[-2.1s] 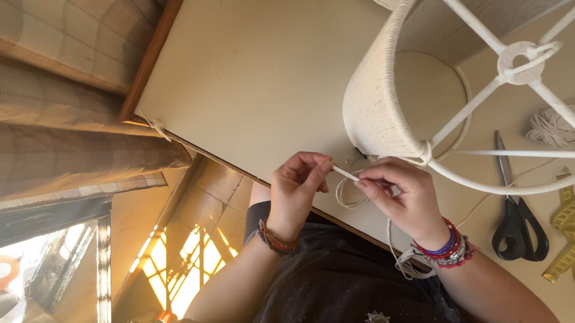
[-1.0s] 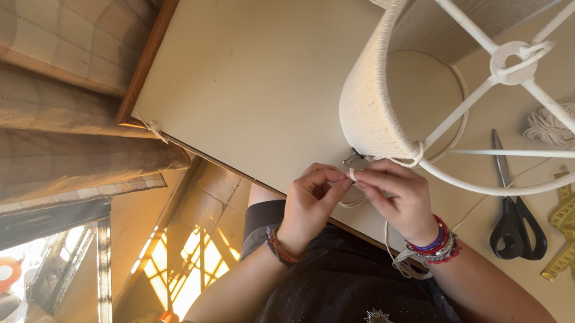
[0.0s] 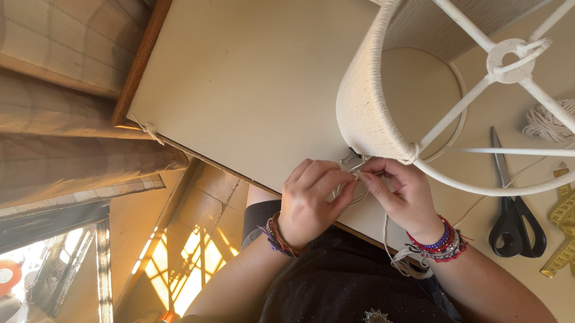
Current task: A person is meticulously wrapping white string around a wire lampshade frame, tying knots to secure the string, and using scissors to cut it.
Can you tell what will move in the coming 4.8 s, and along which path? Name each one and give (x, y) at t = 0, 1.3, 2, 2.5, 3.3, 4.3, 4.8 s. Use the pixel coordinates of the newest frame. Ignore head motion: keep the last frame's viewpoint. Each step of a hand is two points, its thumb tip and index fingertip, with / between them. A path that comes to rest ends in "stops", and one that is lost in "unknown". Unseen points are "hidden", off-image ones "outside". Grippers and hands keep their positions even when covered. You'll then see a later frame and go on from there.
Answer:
left hand: (353, 179)/(352, 177) (345, 175)/(348, 175) (347, 172)/(349, 170) (357, 175)/(361, 167) (344, 165)/(352, 164) (341, 169)/(348, 168) (333, 171)/(339, 171)
right hand: (361, 175)/(358, 174) (364, 173)/(357, 169) (366, 171)/(358, 168) (367, 171)/(364, 164) (361, 173)/(360, 159) (357, 176)/(352, 167) (358, 175)/(350, 168)

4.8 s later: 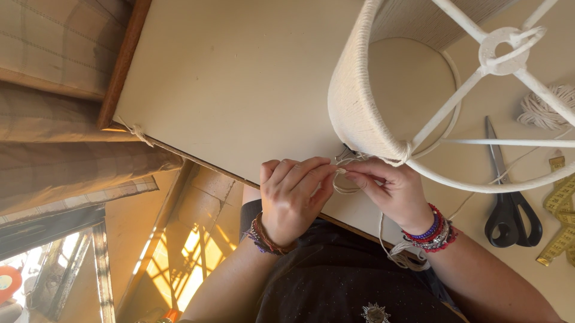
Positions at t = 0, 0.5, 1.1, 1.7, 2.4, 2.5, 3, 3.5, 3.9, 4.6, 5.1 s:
wire lampshade frame partly wrapped in string: (455, 74) (455, 74) (455, 74) (455, 74) (455, 74) (455, 74) (455, 74) (455, 74) (455, 74) (455, 74) (428, 34)
length of white string with coiled end: (341, 171) (347, 175) (339, 178) (336, 179) (338, 182) (341, 182) (335, 180) (335, 182) (362, 206) (387, 213) (382, 198)
left hand: (326, 168)/(332, 168) (345, 175)/(347, 168) (332, 175)/(328, 174) (329, 177)/(323, 183) (348, 192)/(339, 173) (341, 179)/(328, 181) (330, 177)/(319, 180) (328, 186)/(326, 183) (374, 219)/(378, 186) (379, 219)/(378, 202) (421, 156)/(383, 142)
right hand: (352, 171)/(343, 164) (348, 170)/(338, 174) (346, 176)/(340, 175) (347, 173)/(341, 172) (342, 177)/(340, 177) (344, 176)/(342, 178) (346, 179)/(344, 184) (351, 177)/(342, 175) (379, 202)/(373, 198) (423, 193)/(415, 190) (394, 195)/(388, 193)

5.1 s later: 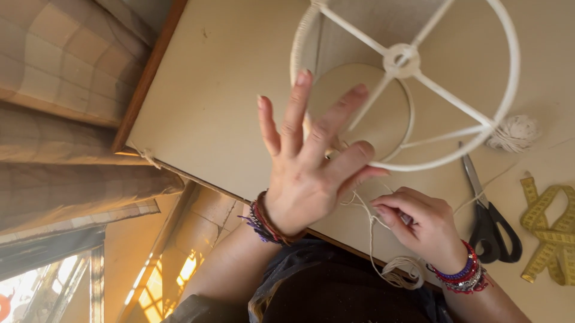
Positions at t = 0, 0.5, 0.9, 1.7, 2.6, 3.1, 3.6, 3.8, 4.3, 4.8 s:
wire lampshade frame partly wrapped in string: (395, 72) (337, 68) stops
length of white string with coiled end: (368, 212) (344, 207) (329, 190) (325, 193) (331, 190) (326, 191) (319, 183) (313, 192) (313, 184) (314, 184)
left hand: (392, 168)/(362, 158) (319, 210)/(340, 193) (308, 179)/(307, 195) (312, 173)/(293, 201) (306, 178)/(295, 198) (305, 179)/(287, 199) (296, 192)/(287, 205) (293, 179)/(288, 202) (290, 161)/(283, 191) (287, 159)/(279, 187)
right hand: (378, 208)/(374, 206) (364, 198)/(351, 199) (342, 190)/(338, 190) (330, 192)/(362, 210) (343, 189)/(361, 206) (362, 204)/(376, 217) (339, 190)/(352, 203) (341, 188)/(356, 200) (332, 182)/(347, 200) (334, 179)/(348, 198)

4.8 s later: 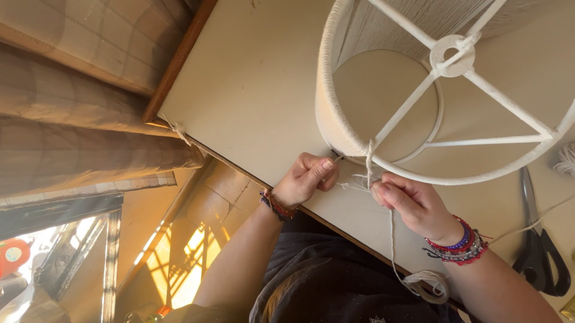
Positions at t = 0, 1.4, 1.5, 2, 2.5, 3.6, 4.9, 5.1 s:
black-handled scissors: (535, 238) (534, 242) (535, 245) outside (438, 242) (381, 218) (370, 211) (368, 209)
length of white string with coiled end: (358, 188) (373, 217) (378, 216) (379, 213) (368, 206) (356, 196) (346, 192) (343, 191)
left hand: (333, 157)/(318, 186) (383, 226)/(381, 226) (391, 223)/(388, 224) (392, 217)/(384, 221) (368, 216)/(361, 226) (340, 194)/(342, 216) (329, 188)/(331, 213) (322, 187)/(316, 211)
right hand: (381, 186)/(393, 208) (533, 269)/(555, 246) (543, 277)/(562, 253) outside (427, 274)/(433, 231) (380, 266)/(361, 211) (365, 247)/(356, 210) (364, 246)/(354, 208)

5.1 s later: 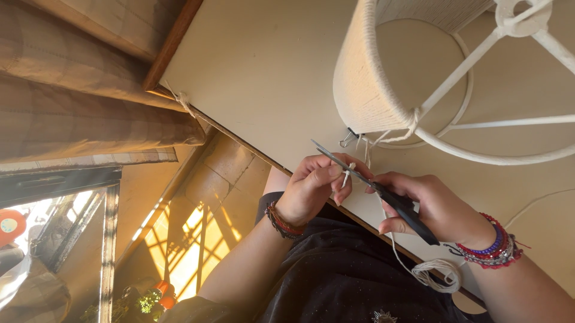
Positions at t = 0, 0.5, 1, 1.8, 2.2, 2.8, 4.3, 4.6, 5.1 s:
black-handled scissors: (382, 192) (375, 182) (465, 220) (526, 202) (523, 181) (554, 135) outside stops
length of white string with coiled end: (357, 172) (359, 166) (365, 181) (365, 181) (365, 181) (365, 181) (430, 171) (490, 191) (453, 195)
small knotted scrap of string: hidden (333, 169) hidden hidden hidden (303, 162) stops
left hand: (339, 166)/(330, 191) (326, 162)/(322, 185) (330, 157)/(333, 153) (303, 145)/(305, 148) (273, 164)/(304, 161) (441, 235)/(476, 232) (404, 243)/(394, 242) (445, 242)/(455, 215) (478, 237)/(515, 192)
right hand: (377, 229)/(367, 191) (372, 217)/(366, 187) (458, 259)/(455, 215) (508, 234)/(521, 198) (495, 210)/(525, 180) (514, 162)/(550, 135) (441, 183)/(439, 172) (486, 210)/(500, 191) (476, 224)/(489, 209)

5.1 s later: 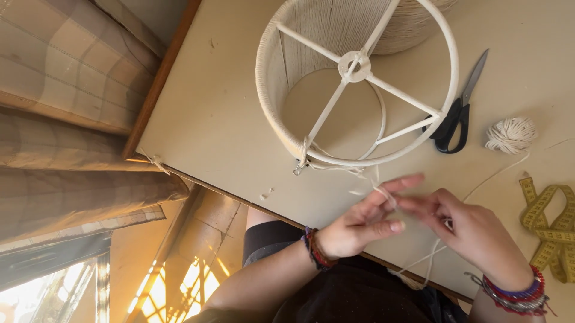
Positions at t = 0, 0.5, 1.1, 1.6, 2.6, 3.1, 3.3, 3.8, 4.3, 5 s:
length of white string with coiled end: (388, 197) (375, 223) (355, 219) (347, 219) (333, 183) (313, 164) (312, 163) (313, 178) stops
left hand: (402, 226)/(418, 184) (385, 255)/(377, 240) (348, 250)/(360, 245) (346, 229)/(362, 227) (311, 125)/(313, 133) (308, 134)/(308, 138) (304, 134)/(307, 136) (302, 132)/(310, 134) stops
right hand: (424, 220)/(432, 205) (384, 240)/(367, 245) (367, 220)/(330, 205) (360, 197)/(330, 189) (323, 151)/(319, 150) (323, 150)/(319, 152) (324, 158)/(321, 158) (321, 149)/(318, 151) (322, 150)/(319, 151) (314, 145)/(320, 152)

